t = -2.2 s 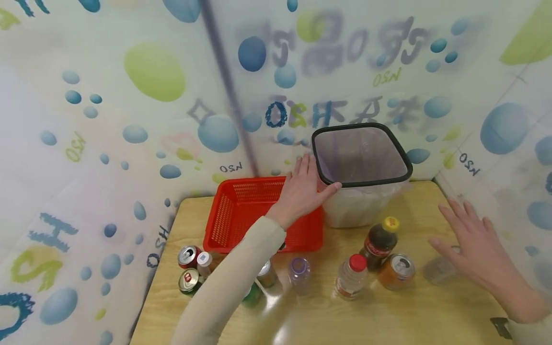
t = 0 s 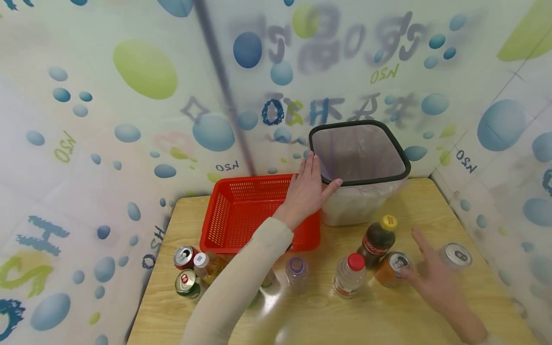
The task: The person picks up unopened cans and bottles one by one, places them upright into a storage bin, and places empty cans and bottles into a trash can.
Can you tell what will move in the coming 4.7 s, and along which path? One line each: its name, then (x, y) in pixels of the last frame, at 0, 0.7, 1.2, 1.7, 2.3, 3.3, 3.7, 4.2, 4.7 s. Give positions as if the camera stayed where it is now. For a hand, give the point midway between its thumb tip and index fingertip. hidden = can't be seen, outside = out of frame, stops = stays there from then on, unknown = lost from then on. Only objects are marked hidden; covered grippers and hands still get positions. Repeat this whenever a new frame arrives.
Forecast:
orange Fanta can: (392, 269) (395, 266) (416, 269) (454, 249) (443, 187) (361, 147) (355, 163) hidden hidden
right hand: (401, 248) (385, 261) (405, 264) (448, 234) (439, 172) (358, 139) (351, 156) (351, 158) (378, 149)

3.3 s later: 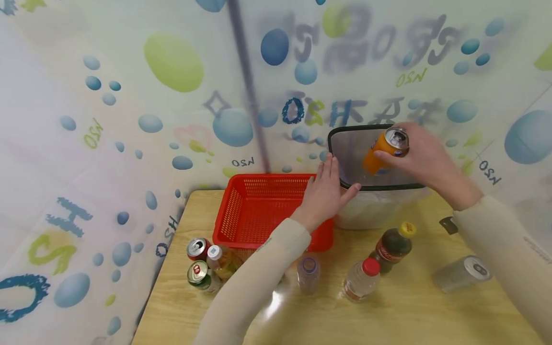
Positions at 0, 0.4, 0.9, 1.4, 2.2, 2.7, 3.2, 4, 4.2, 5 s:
orange Fanta can: (386, 150) (376, 167) hidden hidden hidden hidden hidden hidden hidden hidden
right hand: (381, 142) (371, 159) (371, 161) (403, 154) (448, 190) (434, 207) (415, 218) (398, 226) (397, 228) (389, 234)

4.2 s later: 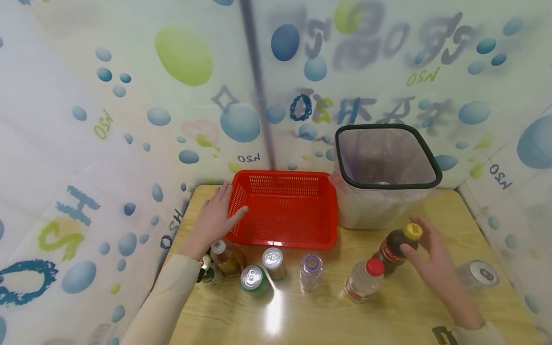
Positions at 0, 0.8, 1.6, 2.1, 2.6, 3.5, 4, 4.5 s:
Coca-Cola bottle with yellow cap: (398, 247) (398, 247) (398, 247) (401, 247) (419, 237) (377, 184) (326, 179) (308, 201)
left hand: (234, 196) (222, 211) (224, 219) (226, 221) stops
right hand: (403, 229) (395, 235) (387, 236) (391, 236) (409, 225) (364, 168) (312, 167) (294, 199)

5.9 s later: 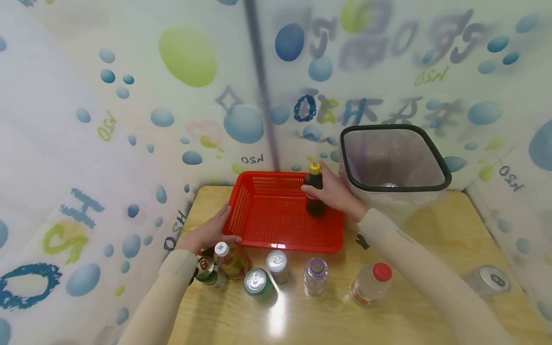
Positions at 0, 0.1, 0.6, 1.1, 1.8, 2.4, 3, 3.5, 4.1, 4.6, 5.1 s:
right hand: (305, 175) (308, 174) (317, 179) (348, 199) (420, 217) (501, 233) (508, 258) (491, 264) (477, 266) (481, 266) (483, 263)

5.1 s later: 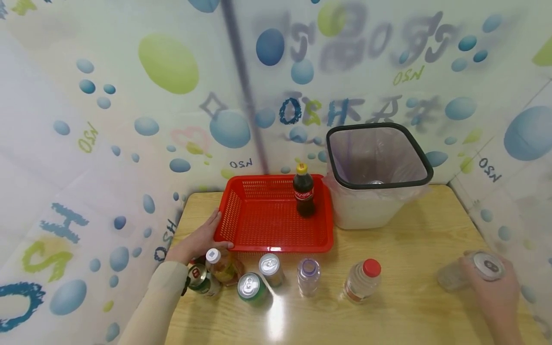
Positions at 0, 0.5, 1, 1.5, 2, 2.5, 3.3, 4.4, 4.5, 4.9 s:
tall silver can: (470, 271) (469, 260) (451, 240) (418, 220) (377, 203) (332, 204) (305, 217) stops
right hand: (467, 254) (456, 245) (435, 228) (399, 212) (359, 198) (315, 201) (291, 216) (298, 216) (299, 215) (307, 214)

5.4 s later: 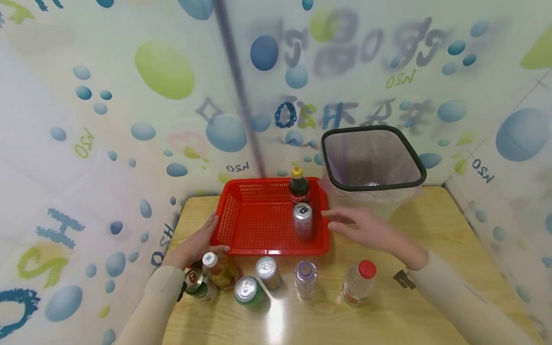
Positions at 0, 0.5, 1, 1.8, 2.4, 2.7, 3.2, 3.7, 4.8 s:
clear water bottle with red cap: (359, 283) (359, 283) (359, 283) (359, 283) (359, 280) (358, 278) (346, 249) (325, 224) (309, 222)
right hand: (321, 223) (349, 224) (354, 255) (343, 270) (343, 276) (341, 272) (332, 243) (310, 218) (295, 214)

